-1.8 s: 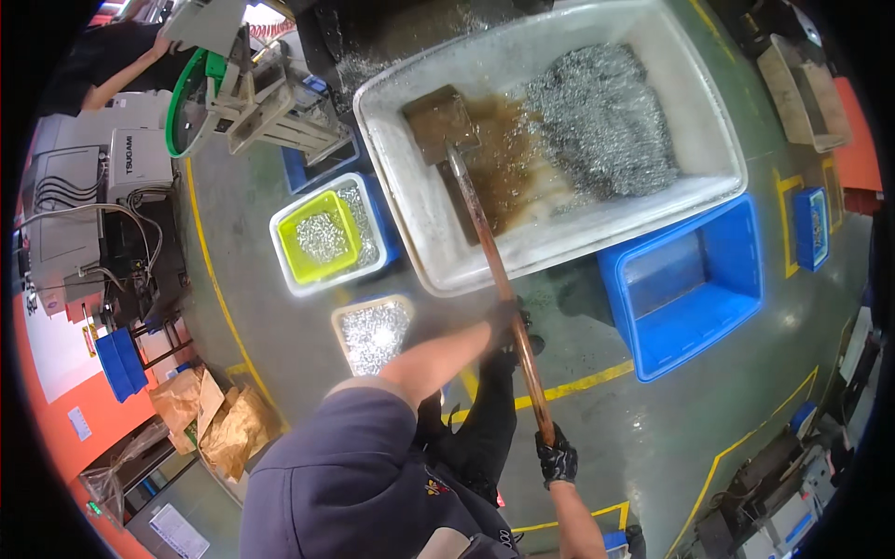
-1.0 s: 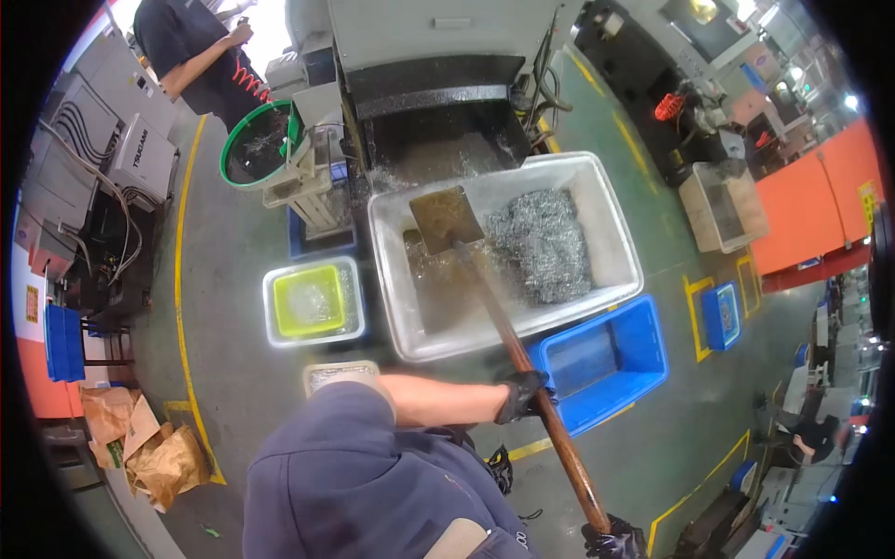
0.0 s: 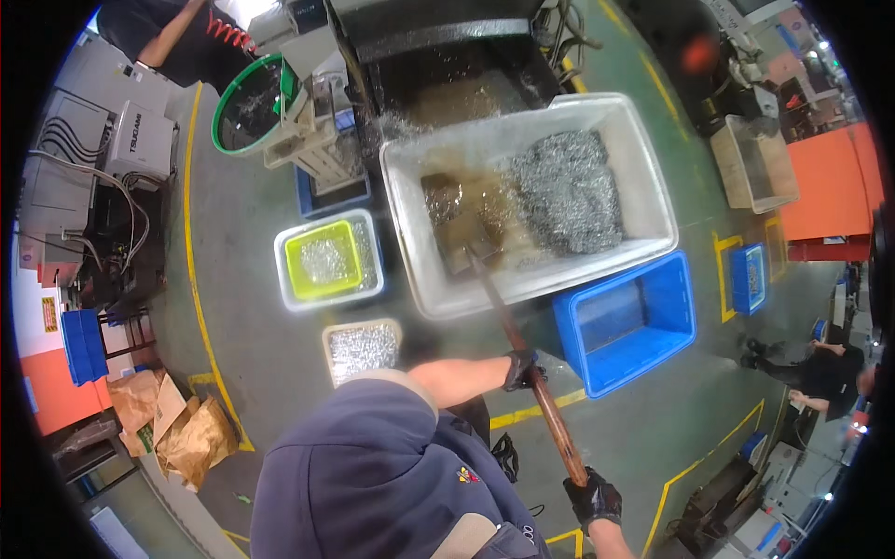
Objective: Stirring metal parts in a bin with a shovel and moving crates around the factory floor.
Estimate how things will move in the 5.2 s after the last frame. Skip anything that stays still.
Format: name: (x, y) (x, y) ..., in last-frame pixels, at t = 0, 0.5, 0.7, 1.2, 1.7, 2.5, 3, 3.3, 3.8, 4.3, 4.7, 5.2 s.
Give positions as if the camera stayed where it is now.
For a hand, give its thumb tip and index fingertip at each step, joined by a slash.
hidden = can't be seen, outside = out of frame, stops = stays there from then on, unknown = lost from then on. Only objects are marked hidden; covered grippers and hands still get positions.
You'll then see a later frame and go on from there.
wooden-handled metal shovel: (512, 330) (514, 317) (504, 313) (483, 287) (472, 295) (530, 324) (598, 273) (572, 316) (525, 342) (525, 320) (502, 305) (488, 295)
left hand: (542, 359)/(544, 367) (539, 336)/(540, 348) (524, 336)/(524, 345) (497, 313)/(495, 321) (484, 318)/(482, 328) (556, 358)/(552, 367) (617, 285)/(616, 297) (595, 346)/(595, 355) (546, 362)/(550, 370) (546, 338)/(551, 348) (520, 324)/(519, 332) (506, 315)/(503, 326)
right hand: (573, 483)/(581, 479) (578, 443)/(586, 443) (555, 442)/(566, 438) (512, 413)/(522, 409) (500, 419)/(508, 416) (575, 505)/(583, 495) (636, 471)/(638, 478) (608, 508)/(613, 507) (588, 480)/(599, 475) (592, 444)/(601, 443) (547, 421)/(555, 419) (525, 414)/(530, 409)

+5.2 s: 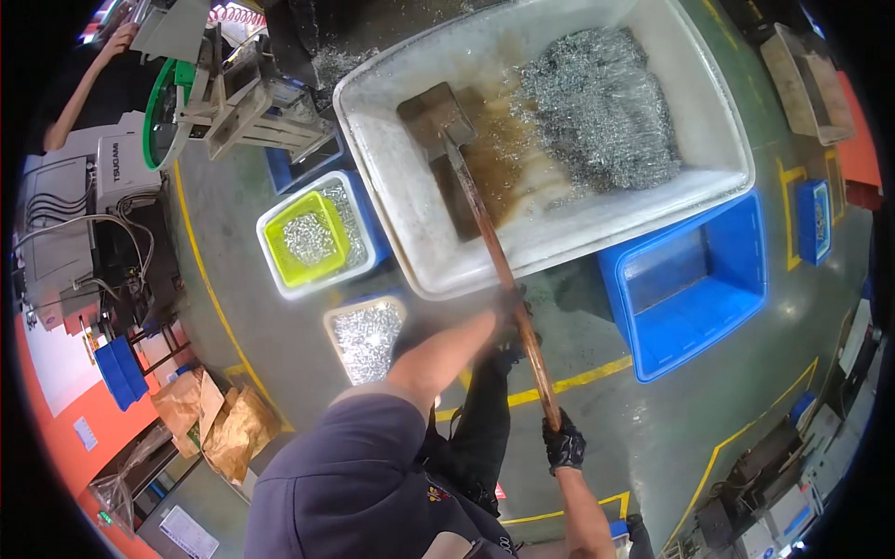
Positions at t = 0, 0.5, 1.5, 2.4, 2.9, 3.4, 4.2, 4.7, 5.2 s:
wooden-handled metal shovel: (499, 260) (510, 291) (638, 290) (570, 305) (540, 292) (513, 262) (489, 273) (550, 321) (683, 273)
left hand: (527, 283)/(525, 296) (558, 334)/(555, 355) (710, 307)/(703, 328) (609, 308)/(619, 321) (580, 313)/(579, 323) (542, 288)/(541, 296) (530, 314)/(529, 328) (595, 381)/(592, 386) (732, 282)/(721, 304)
right hand: (550, 421)/(559, 411) (566, 490)/(578, 477) outside (686, 493)/(700, 487) (619, 469)/(632, 461) (567, 425)/(578, 414) (547, 457)/(558, 444) (585, 557)/(602, 540) outside

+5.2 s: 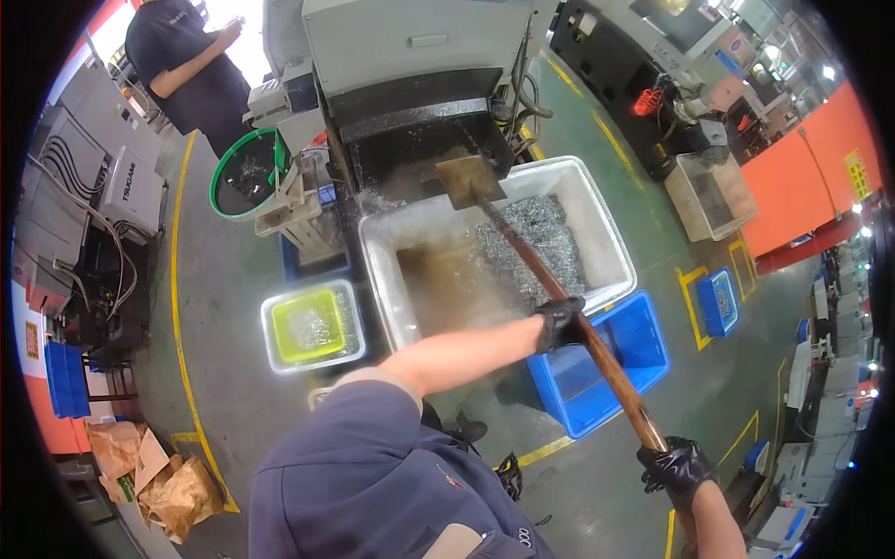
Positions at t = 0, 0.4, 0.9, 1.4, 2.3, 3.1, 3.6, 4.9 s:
wooden-handled metal shovel: (557, 292) (531, 361) (507, 356) (498, 368) (462, 350) (487, 364) (565, 304) (510, 364)
left hand: (586, 302)/(586, 316) (562, 382)/(564, 392) (533, 362)/(541, 370) (520, 378)/(523, 385) (480, 367)/(478, 370) (507, 389)/(504, 398) (590, 313)/(590, 328) (532, 371)/(536, 378)
right hand: (643, 457)/(647, 462) (624, 513)/(633, 496) (638, 438)/(646, 427) (591, 478)/(603, 461) (515, 465)/(522, 458) (542, 516)/(551, 506) (650, 488)/(652, 487) (620, 453)/(628, 439)

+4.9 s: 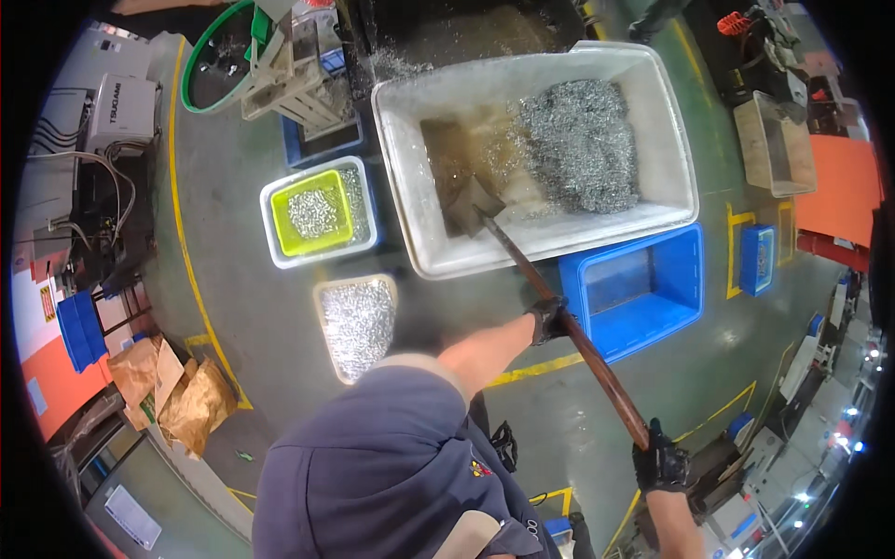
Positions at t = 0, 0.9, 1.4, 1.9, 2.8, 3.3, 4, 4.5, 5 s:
wooden-handled metal shovel: (545, 291) (490, 248) (486, 256) (556, 305) (562, 304) (535, 281) (515, 270) (479, 247) (479, 261)
left hand: (567, 299)/(570, 308) (509, 270)/(504, 277) (504, 290)/(501, 298) (580, 331)/(574, 343) (595, 318)/(596, 329) (561, 282)/(566, 293) (535, 282)/(539, 293) (498, 268)/(494, 277) (499, 287)/(496, 297)
right hand: (641, 441)/(653, 425) (530, 398)/(541, 388) (519, 424)/(529, 412) (584, 509)/(597, 493) (634, 506)/(648, 494) (633, 435)/(645, 422) (586, 431)/(597, 427) (515, 397)/(525, 391) (519, 419)/(527, 411)

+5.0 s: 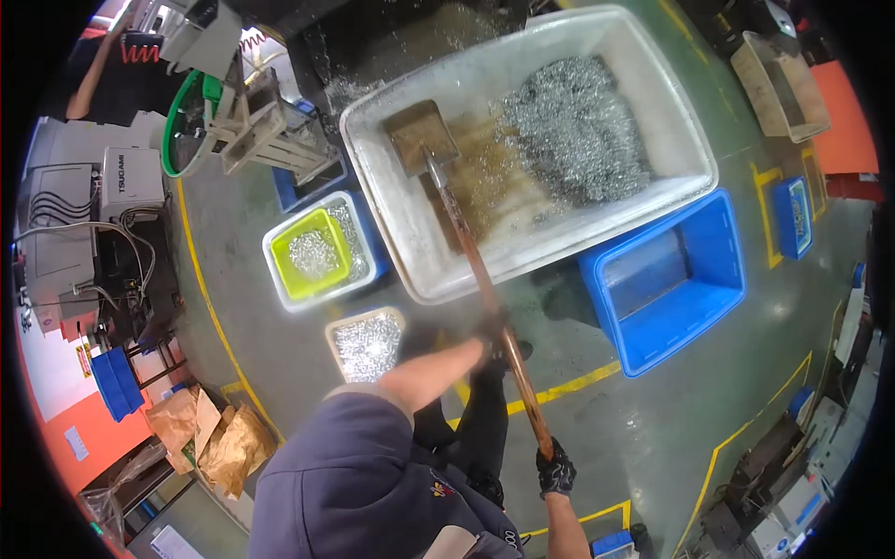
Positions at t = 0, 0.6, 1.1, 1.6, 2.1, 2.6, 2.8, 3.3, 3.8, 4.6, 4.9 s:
wooden-handled metal shovel: (482, 279) (579, 316) (653, 257) (555, 325) (518, 286) (518, 280) (507, 270) (478, 279) (499, 294) (674, 228) (633, 335)
left hand: (509, 306)/(509, 317) (617, 335)/(611, 352) (677, 261)/(676, 286) (588, 334)/(592, 349) (558, 282)/(567, 295) (542, 292)/(545, 304) (529, 286)/(530, 299) (497, 298)/(500, 308) (531, 331)/(530, 345) (701, 225)/(712, 263) (673, 334)/(669, 356)
right hand: (543, 451)/(553, 441) outside/(647, 542) (702, 549)/(704, 547) (642, 530)/(660, 512) (641, 461)/(663, 442) (607, 459)/(630, 438) (572, 446)/(594, 430) (526, 434)/(537, 426) (552, 486)/(565, 475) outside/(727, 557) outside

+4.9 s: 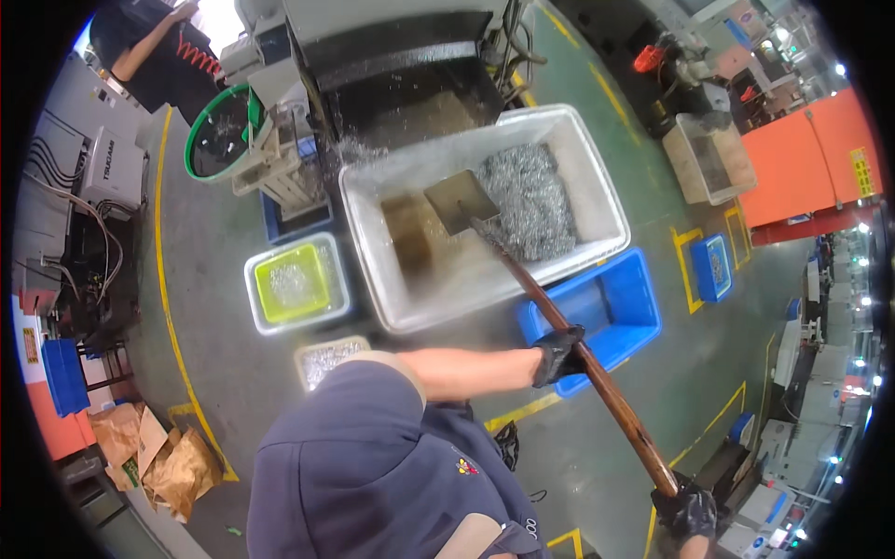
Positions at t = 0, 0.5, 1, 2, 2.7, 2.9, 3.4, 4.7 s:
wooden-handled metal shovel: (555, 319) (514, 305) (490, 325) (433, 306) (474, 327) (513, 333) (560, 270) (479, 321)
left hand: (583, 325)/(584, 341) (521, 294)/(533, 302) (514, 325)/(520, 335) (457, 325)/(458, 337) (497, 352)/(495, 365) (537, 347)/(534, 364) (586, 278)/(588, 298) (501, 333)/(508, 344)
right hand: (656, 492)/(665, 483) (628, 363)/(637, 349) (598, 424)/(612, 409) (495, 427)/(504, 421) (534, 481)/(543, 469) (584, 499)/(594, 484) (645, 472)/(647, 472) (575, 435)/(586, 426)

